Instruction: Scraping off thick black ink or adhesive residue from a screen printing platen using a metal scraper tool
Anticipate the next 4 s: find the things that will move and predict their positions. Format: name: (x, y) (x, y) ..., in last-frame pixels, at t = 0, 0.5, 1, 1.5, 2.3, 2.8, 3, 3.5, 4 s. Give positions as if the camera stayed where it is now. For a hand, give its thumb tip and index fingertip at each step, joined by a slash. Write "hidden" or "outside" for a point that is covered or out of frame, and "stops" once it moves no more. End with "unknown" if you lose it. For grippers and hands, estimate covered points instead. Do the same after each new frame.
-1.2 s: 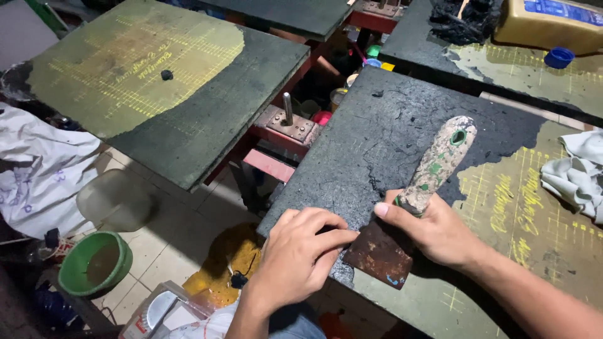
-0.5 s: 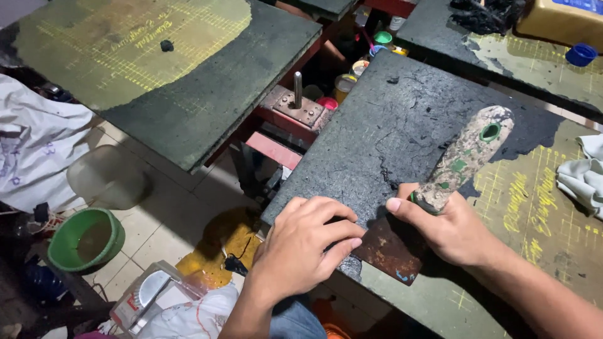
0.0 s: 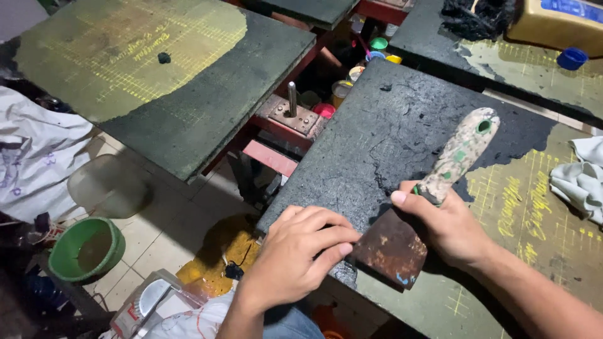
rusty metal scraper with paint-crusted green handle: (431, 195) (419, 207) (418, 202) (421, 198) (418, 206) (428, 196) (422, 203) (419, 208) (419, 203)
left hand: (351, 246)/(357, 243) (353, 251)/(351, 251) (350, 251)/(344, 255) (356, 248)/(351, 245) (355, 254)/(353, 252) (348, 240)/(360, 236) (357, 247)/(359, 247) (358, 253)/(355, 255) (357, 247)/(356, 247)
right hand: (391, 200)/(412, 220) (382, 210)/(408, 232) (380, 208)/(403, 230) (384, 200)/(404, 225) (382, 211)/(411, 227) (389, 201)/(413, 222) (385, 205)/(412, 227) (382, 210)/(412, 229) (383, 205)/(410, 226)

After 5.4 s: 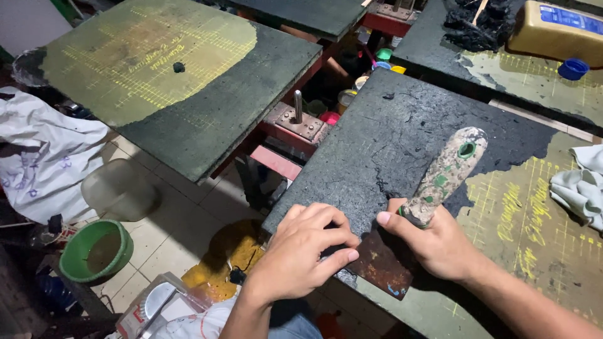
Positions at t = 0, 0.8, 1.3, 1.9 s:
left hand: (357, 253)/(356, 252) (350, 239)/(355, 240) (362, 255)/(359, 252) (359, 259)/(354, 257)

